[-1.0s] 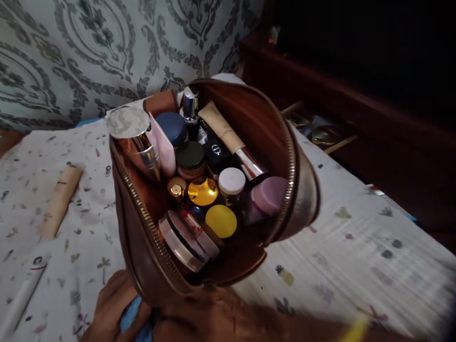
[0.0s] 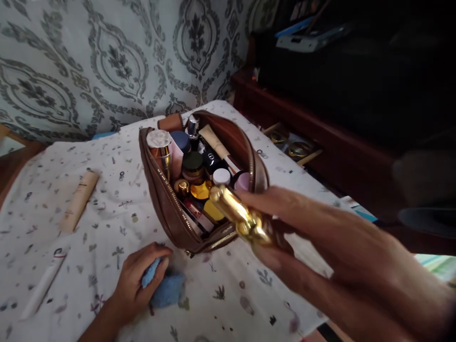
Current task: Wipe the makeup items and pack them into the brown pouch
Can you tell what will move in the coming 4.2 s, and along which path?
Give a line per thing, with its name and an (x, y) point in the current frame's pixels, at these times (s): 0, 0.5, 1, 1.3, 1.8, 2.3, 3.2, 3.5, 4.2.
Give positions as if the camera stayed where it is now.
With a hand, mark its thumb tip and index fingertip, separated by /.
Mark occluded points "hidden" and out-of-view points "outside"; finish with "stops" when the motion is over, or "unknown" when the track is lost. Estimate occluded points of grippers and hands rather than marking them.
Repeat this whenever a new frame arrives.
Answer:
gold cosmetic tube: (241, 216) (176, 160) (191, 167) (179, 172) hidden hidden hidden hidden hidden
right hand: (262, 261)/(243, 197) (180, 180)/(177, 174) (199, 177)/(190, 166) (183, 180)/(174, 174) (184, 180)/(169, 179) (214, 130)/(210, 139) (196, 167)/(196, 169) (197, 166)/(193, 166) (200, 166)/(193, 166)

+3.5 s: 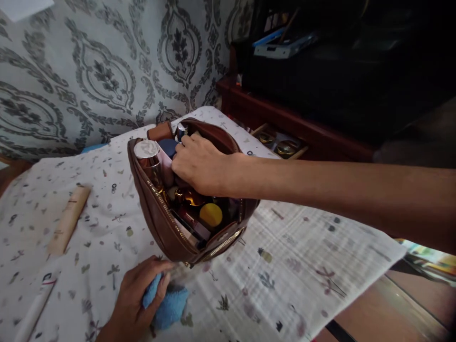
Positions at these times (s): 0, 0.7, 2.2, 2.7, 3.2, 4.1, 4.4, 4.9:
blue wiping cloth: (167, 302) (168, 302) (165, 303) (165, 304) (159, 304) (53, 301) (81, 310) (65, 302)
slim white tube: (35, 310) (35, 310) (35, 310) (35, 310) (35, 310) (82, 294) (102, 287) (117, 280)
jar with dark green lid: hidden (182, 166) hidden hidden hidden (214, 207) stops
left hand: (163, 277)/(169, 268) (162, 282)/(170, 267) (162, 281)/(170, 267) (164, 278)/(171, 266) (162, 270)/(170, 270) (35, 306)/(45, 286) (49, 310)/(74, 270) (55, 285)/(64, 293)

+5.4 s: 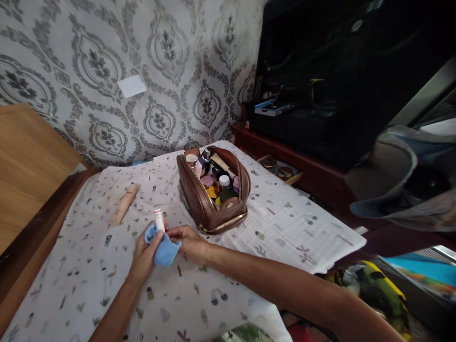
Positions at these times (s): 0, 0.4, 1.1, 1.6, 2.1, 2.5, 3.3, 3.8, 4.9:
blue wiping cloth: (164, 249) (163, 245) (161, 247) (157, 239) (130, 215) stops
slim white tube: (160, 224) (152, 224) (168, 228) (169, 224) (170, 232) (200, 212) hidden hidden hidden
large beige cosmetic tube: (123, 204) (123, 204) (123, 204) (123, 204) (123, 204) (129, 197) stops
left hand: (163, 229)/(162, 227) (157, 226)/(159, 226) (160, 227)/(156, 241) (162, 227)/(159, 225) (127, 203)/(123, 201) (127, 206)/(121, 203) stops
right hand: (160, 242)/(161, 243) (163, 248)/(161, 231) (161, 230)/(168, 230) (162, 230)/(168, 227) (164, 226)/(170, 231) (202, 206)/(198, 211) (210, 186)/(205, 182) (214, 183)/(209, 185) (219, 193)/(212, 194)

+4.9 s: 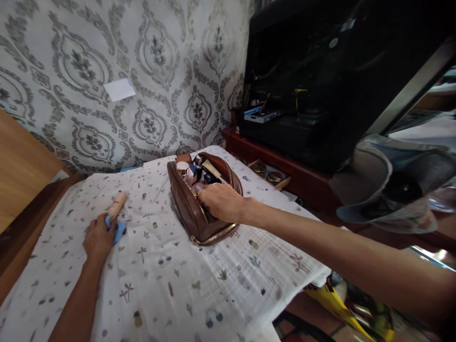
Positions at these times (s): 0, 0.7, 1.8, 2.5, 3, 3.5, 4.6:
blue wiping cloth: (118, 229) (117, 229) (107, 276) (119, 280) (94, 302) (136, 258) (144, 258)
large beige cosmetic tube: (116, 207) (111, 212) (73, 334) (77, 318) outside outside outside
left hand: (113, 218)/(106, 215) (113, 220)/(105, 216) (115, 264)/(121, 250) (112, 262)/(120, 247) (81, 310)/(95, 290) (123, 281)/(125, 260) (129, 274)/(137, 257)
right hand: (210, 202)/(203, 202) (209, 196)/(208, 204) (147, 257)/(156, 247) (146, 270)/(158, 251) (147, 265)/(154, 249) (146, 273)/(153, 249) (145, 288)/(150, 261)

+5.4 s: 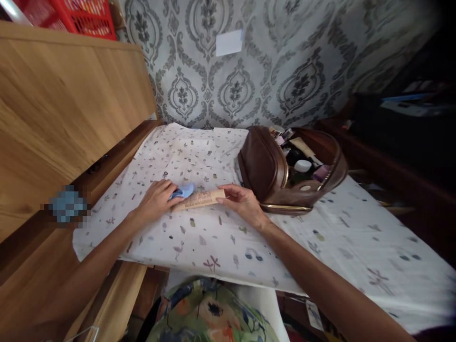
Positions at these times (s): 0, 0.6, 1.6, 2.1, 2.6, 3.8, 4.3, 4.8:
blue wiping cloth: (183, 192) (189, 200) (182, 185) (182, 191) stops
large beige cosmetic tube: (199, 199) (204, 201) (210, 196) (206, 194) stops
left hand: (184, 196)/(175, 197) (195, 208)/(196, 194) (197, 200)/(199, 185) (189, 198)/(186, 186) stops
right hand: (216, 203)/(216, 192) (217, 204)/(216, 194) (219, 189)/(226, 203) (220, 198)/(222, 190) (223, 190)/(221, 193) (222, 197)/(221, 183) stops

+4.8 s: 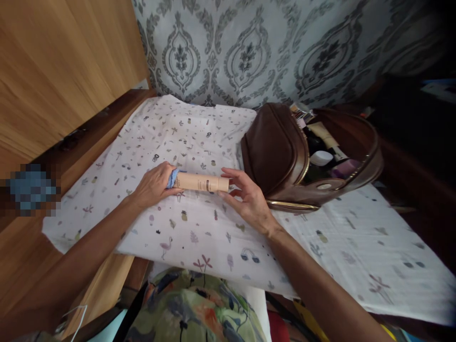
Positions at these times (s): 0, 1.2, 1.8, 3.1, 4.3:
blue wiping cloth: (172, 179) (198, 166) (183, 180) (195, 187) outside
large beige cosmetic tube: (202, 182) (209, 188) (203, 187) (209, 188) outside
left hand: (182, 188)/(176, 172) (197, 173)/(201, 158) (187, 192)/(188, 177) (201, 193)/(202, 179) (307, 310)/(287, 315)
right hand: (217, 191)/(221, 172) (221, 185)/(226, 192) (216, 192)/(218, 185) (216, 191)/(219, 187) unknown

